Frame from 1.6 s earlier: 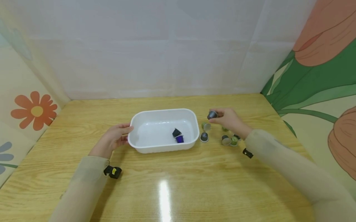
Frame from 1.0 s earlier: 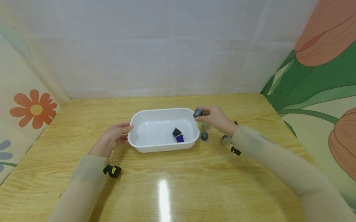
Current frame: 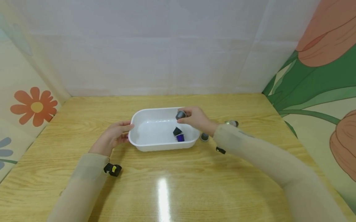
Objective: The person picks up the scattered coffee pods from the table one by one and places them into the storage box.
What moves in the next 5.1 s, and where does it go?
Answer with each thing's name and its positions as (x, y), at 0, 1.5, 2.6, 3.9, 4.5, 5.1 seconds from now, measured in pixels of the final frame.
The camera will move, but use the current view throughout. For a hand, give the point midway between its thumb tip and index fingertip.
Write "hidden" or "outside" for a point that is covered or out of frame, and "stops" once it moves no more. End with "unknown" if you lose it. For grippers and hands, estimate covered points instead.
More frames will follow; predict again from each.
gray coffee pod: (180, 115) (167, 139) stops
right hand: (172, 116) (163, 124) (203, 118) (227, 119) (226, 121) (225, 123)

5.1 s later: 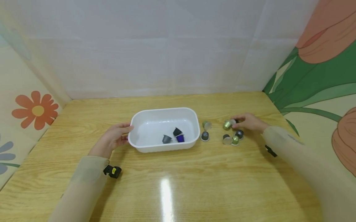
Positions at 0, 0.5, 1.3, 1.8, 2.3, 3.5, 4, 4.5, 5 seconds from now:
gray coffee pod: (234, 122) (234, 116) (223, 110) (210, 108) (196, 106) (169, 112) (169, 124) stops
right hand: (225, 122) (225, 117) (214, 110) (202, 108) (188, 107) (160, 114) (160, 113) (174, 110) (183, 112)

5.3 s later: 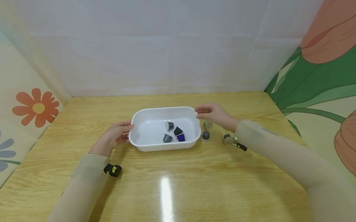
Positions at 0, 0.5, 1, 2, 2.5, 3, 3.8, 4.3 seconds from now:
gray coffee pod: (240, 134) (240, 134) (240, 134) (240, 134) (240, 134) (240, 134) (244, 130) (246, 123)
right hand: (190, 112) (201, 113) (214, 115) (233, 125) (234, 132) (232, 133) (235, 129) (237, 122)

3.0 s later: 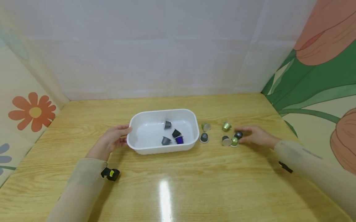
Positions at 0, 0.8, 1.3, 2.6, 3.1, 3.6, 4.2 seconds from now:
gray coffee pod: (238, 135) (241, 131) (243, 124) (209, 119) (193, 117) (187, 116) (181, 127)
right hand: (230, 135) (233, 131) (235, 123) (201, 119) (186, 117) (180, 116) (176, 112)

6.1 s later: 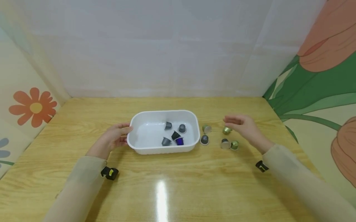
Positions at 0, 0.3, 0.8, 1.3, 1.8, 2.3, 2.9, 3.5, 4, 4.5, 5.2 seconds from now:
metallic green coffee pod: (234, 145) (234, 145) (234, 145) (234, 145) (234, 145) (234, 145) (237, 139) (234, 129) (224, 124) (213, 123) (199, 120)
right hand: (219, 120) (224, 122) (228, 129) (227, 137) (225, 142) (223, 143) (226, 137) (223, 128) (215, 124) (204, 122) (190, 120)

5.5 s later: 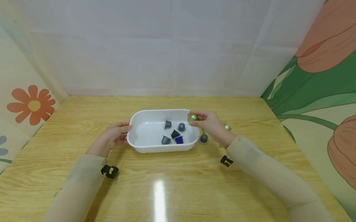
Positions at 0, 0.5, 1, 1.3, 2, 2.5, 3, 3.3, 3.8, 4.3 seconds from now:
metallic green coffee pod: (192, 118) (180, 119) (168, 120) (164, 121) (156, 125) (158, 140) stops
right hand: (183, 118) (171, 120) (158, 122) (154, 122) (146, 125) (151, 121) (172, 123) (182, 123) (196, 121) (210, 119)

